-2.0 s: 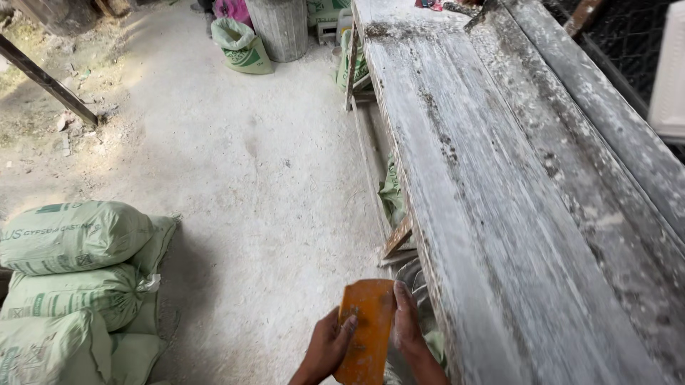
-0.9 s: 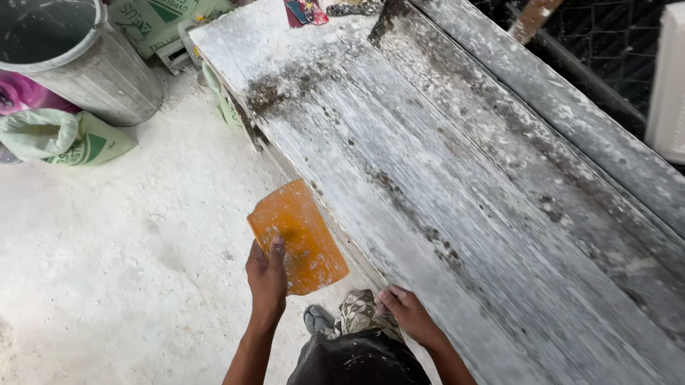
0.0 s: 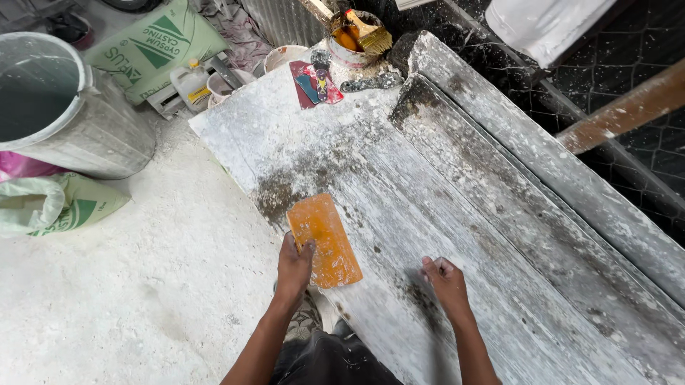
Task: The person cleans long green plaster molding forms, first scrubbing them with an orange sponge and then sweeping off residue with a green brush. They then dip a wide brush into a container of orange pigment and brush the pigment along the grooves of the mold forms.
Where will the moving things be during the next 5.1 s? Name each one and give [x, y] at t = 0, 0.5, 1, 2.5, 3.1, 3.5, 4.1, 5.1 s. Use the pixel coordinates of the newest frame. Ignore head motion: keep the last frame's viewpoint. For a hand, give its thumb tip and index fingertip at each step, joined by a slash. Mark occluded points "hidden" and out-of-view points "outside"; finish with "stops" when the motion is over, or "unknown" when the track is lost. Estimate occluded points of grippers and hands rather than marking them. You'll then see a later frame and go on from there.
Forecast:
orange plastic scraper: [323, 241] [280, 133] [298, 88] [304, 65] [304, 72] stops
long brown molding form: [546, 235] [546, 235] [546, 235] [546, 235] [546, 235] [599, 334] [579, 374] outside
left hand: [311, 241]/[310, 233] [269, 133]/[266, 130] [290, 84]/[282, 82] [298, 77]/[289, 76] [447, 149]/[467, 127] [443, 163]/[455, 150] [385, 201]/[391, 201] [492, 211]/[521, 191]
right hand: [426, 259]/[427, 275] [381, 214]/[383, 212] [376, 221]/[378, 220] [357, 219]/[357, 220] [392, 256]/[386, 257] [396, 328]/[391, 325] [456, 373]/[450, 367] outside

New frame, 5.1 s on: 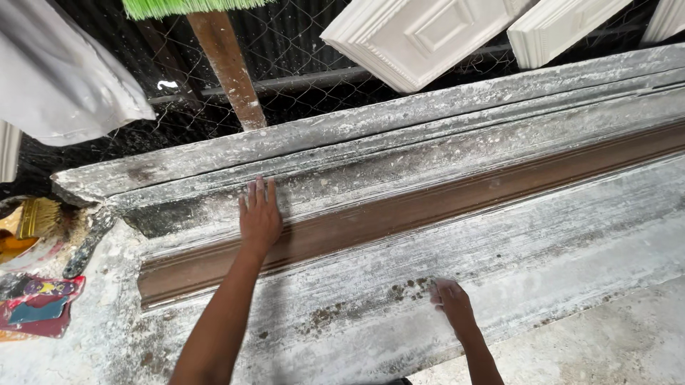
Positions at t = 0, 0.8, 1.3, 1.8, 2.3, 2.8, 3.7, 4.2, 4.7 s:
long green molding form: [428, 166] [373, 197] [459, 263] [487, 311] [488, 314] [493, 284] [468, 269] [393, 308] [393, 308]
long olive molding form: hidden [393, 164] [393, 164] [393, 164] [393, 164] [393, 164] [393, 164] [401, 171] [436, 246]
left hand: [273, 206]/[268, 176] [278, 226]/[283, 222] [326, 351]/[318, 346] [320, 366]/[311, 361] [321, 372]/[314, 355] [334, 351]/[330, 325] [264, 228]/[249, 203] [249, 203]/[245, 198] [290, 336]/[286, 332]
right hand: [439, 280]/[431, 280] [440, 207]/[434, 203] [519, 234]/[509, 236] [501, 319]/[495, 310] [505, 321]/[505, 328] [472, 299]/[477, 302] [459, 257]/[465, 264] [408, 229]/[401, 232] [493, 220]/[489, 222]

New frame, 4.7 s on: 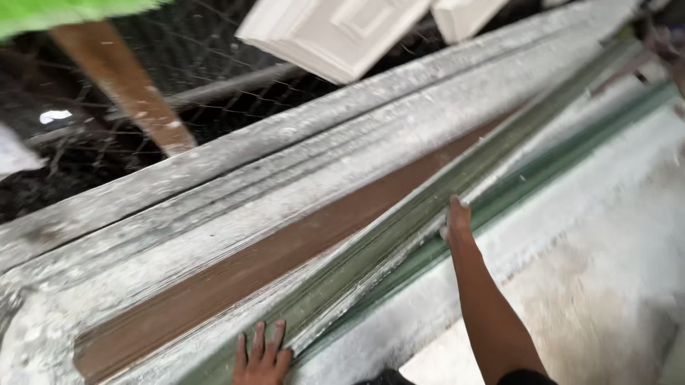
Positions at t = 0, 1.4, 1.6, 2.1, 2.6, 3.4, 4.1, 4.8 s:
long brown molding form: [337, 222] [337, 222] [339, 216] [327, 210] [329, 186] [373, 184] stops
long olive molding form: [407, 225] [393, 268] stops
long teal grooved molding form: [300, 160] [300, 160] [300, 160] [300, 160] [300, 160] [363, 161] [452, 265] [444, 315]
left hand: [287, 354]/[282, 352] [222, 307]/[192, 288] [248, 311]/[216, 278] [254, 304]/[218, 281] [241, 265]/[203, 248] [225, 248]/[227, 240] outside outside
right hand: [454, 188]/[450, 191] [404, 217]/[412, 209] [371, 226]/[394, 190] [380, 235]/[393, 197] [364, 200]/[379, 169] [382, 152]/[379, 156] [459, 263]/[456, 268] [448, 319]/[439, 312]

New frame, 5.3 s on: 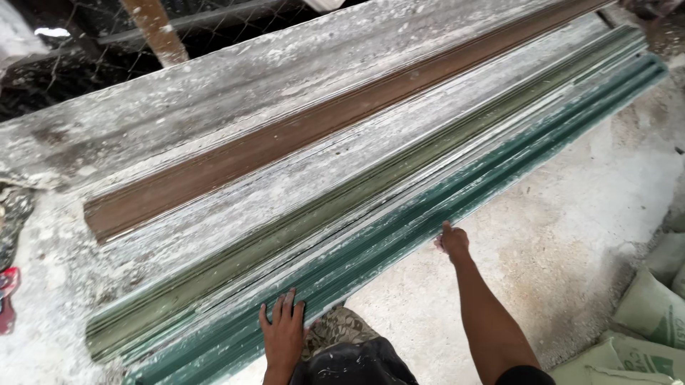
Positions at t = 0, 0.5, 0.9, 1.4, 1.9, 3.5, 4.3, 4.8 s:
long brown molding form: [353, 109] [353, 109] [353, 109] [353, 109] [329, 98] [340, 47] [279, 57] [284, 71]
long teal grooved molding form: [417, 222] [397, 226] [425, 175] stops
left hand: [308, 324]/[300, 299] [295, 300]/[271, 284] [262, 278]/[240, 252] [264, 273]/[251, 244] [269, 169]/[257, 146] [146, 184]/[121, 176] [149, 116]/[139, 123] [160, 119]/[129, 105]
right hand: [441, 213]/[437, 232] [428, 190]/[442, 193] [402, 191]/[400, 159] [401, 186]/[388, 160] [384, 95]/[387, 103] [373, 53]/[392, 59] [364, 36]/[398, 39] [380, 42]/[396, 41]

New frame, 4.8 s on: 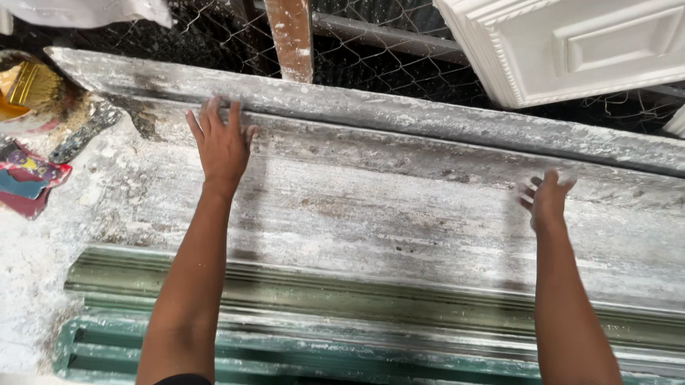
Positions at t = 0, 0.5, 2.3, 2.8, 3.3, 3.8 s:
long olive molding form: [385, 305] [378, 306] [417, 282] [441, 273] [433, 251] [418, 247]
left hand: [258, 119]/[237, 93] [211, 254]/[191, 239] unknown
right hand: [549, 165]/[570, 171] [454, 303]/[471, 288] [463, 294]/[459, 292] [520, 288]/[508, 276] [475, 260]/[467, 250] [454, 252]/[438, 251]

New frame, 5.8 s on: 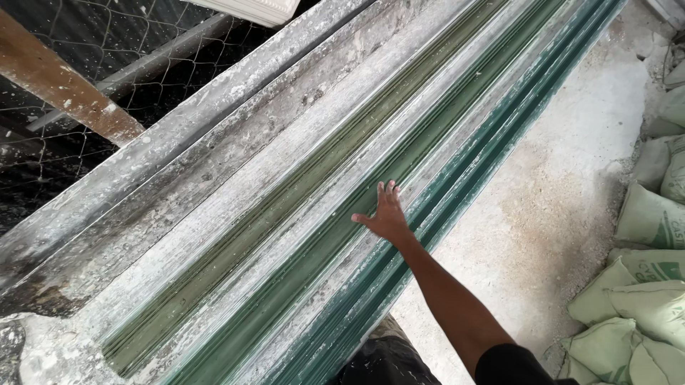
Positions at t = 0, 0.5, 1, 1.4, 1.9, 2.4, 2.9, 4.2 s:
long green molding form: [366, 197] [364, 202] [196, 361] stops
long teal grooved molding form: [433, 209] [433, 209] [400, 249] [381, 273] outside outside outside hidden
right hand: [345, 216]/[380, 175] [351, 212]/[376, 171] [435, 216]/[457, 219] [440, 202]/[464, 204] [265, 322]/[263, 314] outside outside outside

